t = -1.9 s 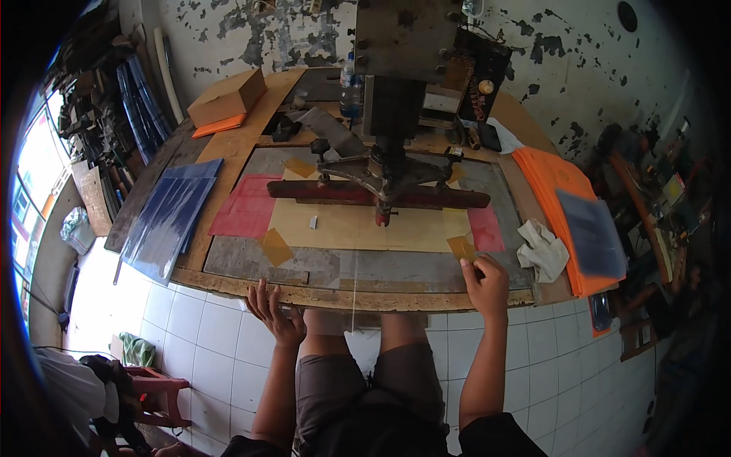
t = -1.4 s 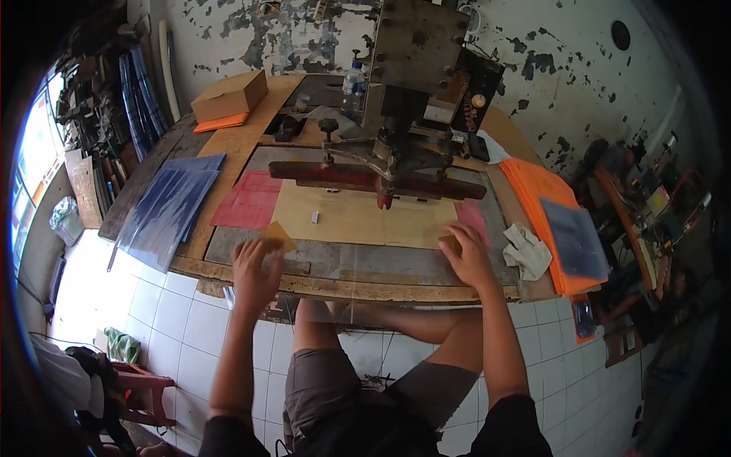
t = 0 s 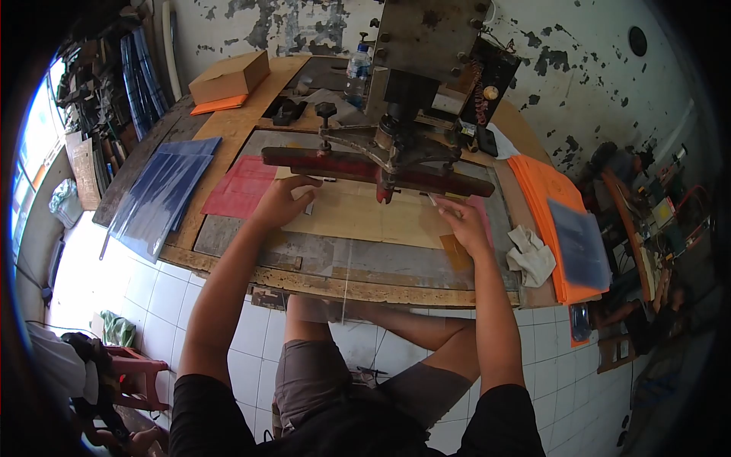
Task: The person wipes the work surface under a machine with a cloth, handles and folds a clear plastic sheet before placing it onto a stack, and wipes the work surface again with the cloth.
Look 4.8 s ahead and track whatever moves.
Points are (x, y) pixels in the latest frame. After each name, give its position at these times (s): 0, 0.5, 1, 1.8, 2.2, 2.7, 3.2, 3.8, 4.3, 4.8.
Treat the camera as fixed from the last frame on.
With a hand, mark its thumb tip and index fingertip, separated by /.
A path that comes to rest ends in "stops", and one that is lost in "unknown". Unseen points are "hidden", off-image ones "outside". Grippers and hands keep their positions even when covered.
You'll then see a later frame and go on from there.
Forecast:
left hand: (312, 196)/(317, 182) (314, 201)/(320, 189) (340, 219)/(344, 197) (329, 205)/(328, 196) (318, 198)/(315, 194) (327, 224)/(326, 216) (326, 221)/(330, 205) stops
right hand: (440, 210)/(435, 203) (441, 212)/(434, 209) (417, 223)/(413, 206) (423, 223)/(424, 204) (432, 218)/(437, 206) (429, 232)/(430, 226) (429, 230)/(429, 217) stops

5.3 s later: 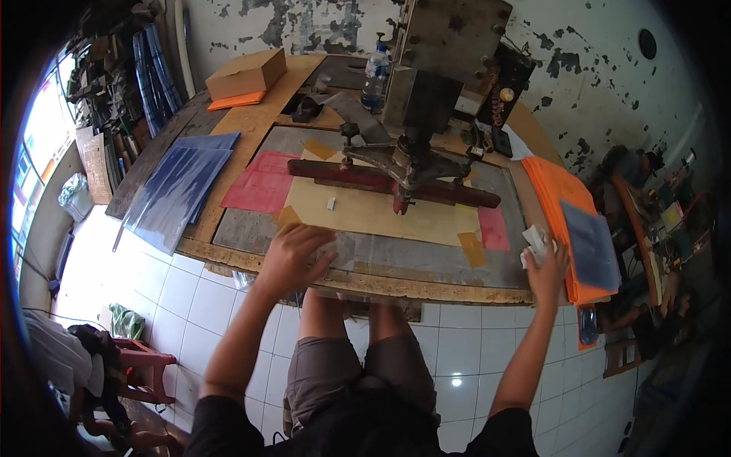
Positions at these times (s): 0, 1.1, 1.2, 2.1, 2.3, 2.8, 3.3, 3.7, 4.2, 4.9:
white cloth: (537, 246) (423, 253) (405, 261) (398, 242) (393, 259) (366, 206) (348, 200) (361, 203) (359, 219) (369, 248)
left hand: (327, 255)/(330, 239) (328, 293)/(324, 265) (327, 293)/(324, 266) (328, 292)/(324, 266) (329, 292)/(325, 267) (329, 293)/(325, 268) (330, 292)/(325, 267) (330, 292)/(325, 268) (331, 292)/(325, 267) (327, 303)/(310, 266)
right hand: (527, 252)/(543, 236) (410, 267)/(409, 261) (393, 276)/(393, 270) (395, 265)/(382, 247) (400, 279)/(388, 260) (356, 221)/(364, 200) (337, 214)/(341, 193) (347, 216)/(356, 195) (353, 239)/(345, 220) (354, 280)/(347, 259)

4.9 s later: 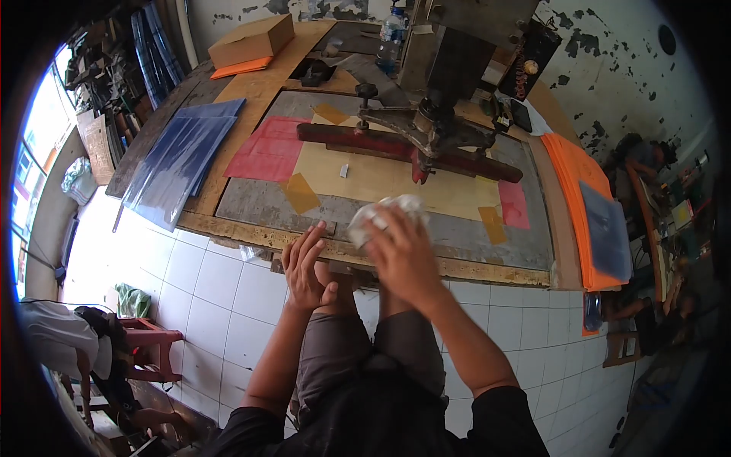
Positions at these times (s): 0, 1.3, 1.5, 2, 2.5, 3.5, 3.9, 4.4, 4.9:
white cloth: (386, 221) (439, 207) (455, 192) (438, 190) (420, 238) (563, 218) stops
left hand: (339, 280)/(321, 239) (339, 274)/(336, 241) (339, 275)/(336, 243) (338, 274)/(334, 242) (341, 273)/(336, 241) (313, 259)/(287, 245) stops
right hand: (369, 254)/(362, 232) (432, 226)/(425, 208) (447, 200)/(446, 185) (420, 206)/(425, 184) (413, 265)/(405, 244) (559, 220)/(559, 213) stops

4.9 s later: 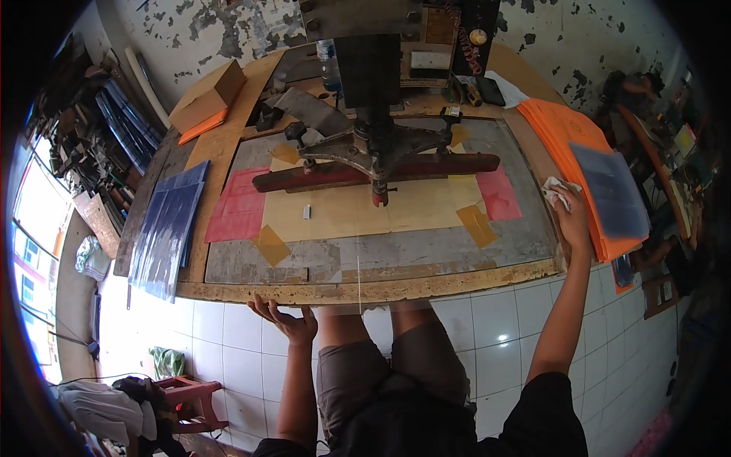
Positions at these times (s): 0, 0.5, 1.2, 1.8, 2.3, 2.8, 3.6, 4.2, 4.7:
clear plastic sheet: (359, 248) (358, 248) (358, 247) (359, 246) (358, 252) (354, 257) (381, 310) (418, 269) (399, 275)
left hand: (306, 299)/(268, 298) (303, 299)/(269, 299) (301, 299)/(269, 299) (303, 299)/(269, 296) (302, 303)/(274, 297) (301, 304)/(274, 295) (290, 316)/(270, 300) (342, 270)/(343, 239) (389, 320)/(385, 292)
right hand: (555, 198)/(553, 188) (555, 198)/(553, 188) (555, 198)/(553, 188) (522, 225)/(531, 200) (431, 301)/(413, 281) (425, 286)/(399, 269) (455, 364)/(438, 357) (552, 219)/(566, 198) (554, 206)/(563, 183)

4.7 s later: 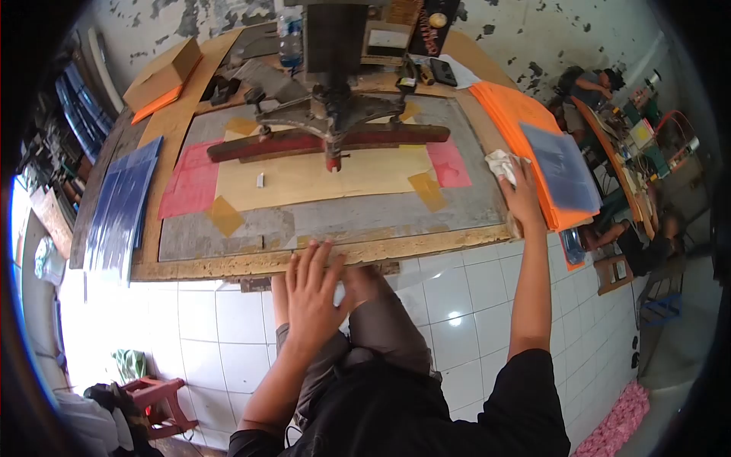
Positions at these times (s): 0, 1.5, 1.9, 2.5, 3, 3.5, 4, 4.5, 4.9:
white cloth: (504, 167) (338, 232) (435, 203) (475, 197) (531, 180) stops
clear plastic sheet: (354, 238) (333, 247) (347, 239) (347, 239) (361, 221) (337, 72) (319, 1) (307, 22) (309, 17)
left hand: (347, 285)/(342, 255) (363, 291)/(364, 256) (364, 295)/(367, 257) (360, 297)/(362, 258) (340, 252)/(332, 235) (229, 15)/(235, 18) outside outside outside
right hand: (504, 178)/(513, 156) (365, 255)/(345, 251) (448, 224)/(435, 214) (486, 215)/(472, 199) (431, 238)/(425, 208) (523, 61)/(530, 33) outside outside outside

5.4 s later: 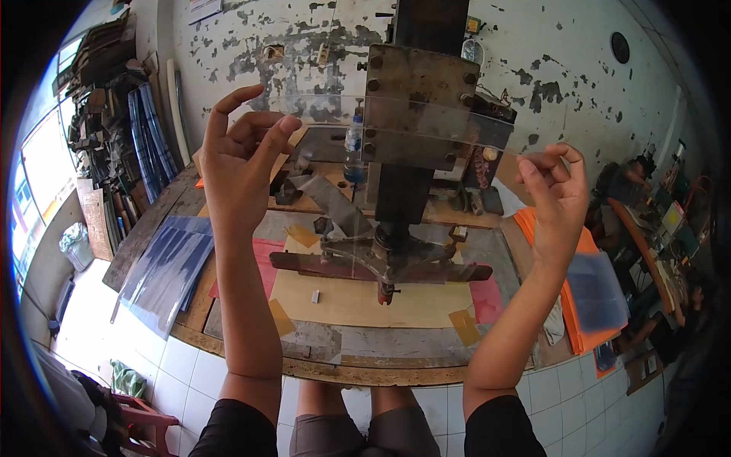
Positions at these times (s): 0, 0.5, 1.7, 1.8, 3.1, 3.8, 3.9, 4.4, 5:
clear plastic sheet: (386, 190) (390, 193) (394, 219) (392, 219) (404, 212) (392, 181) (396, 180) (431, 195) (463, 231)
left hand: (291, 120)/(261, 91) (295, 120)/(270, 97) (252, 139)/(250, 121) (255, 142)/(255, 120) (329, 155)/(296, 89) (281, 124)/(262, 98) (281, 122)/(270, 102) (324, 150)/(319, 143) (421, 214)/(418, 168)
right hand: (526, 164)/(544, 146) (532, 174)/(555, 147) (583, 184)/(582, 166) (585, 184)/(585, 166) (569, 165)/(568, 155) (536, 173)/(574, 147) (533, 176)/(574, 154) (502, 211)/(555, 188) (410, 253)/(425, 216)

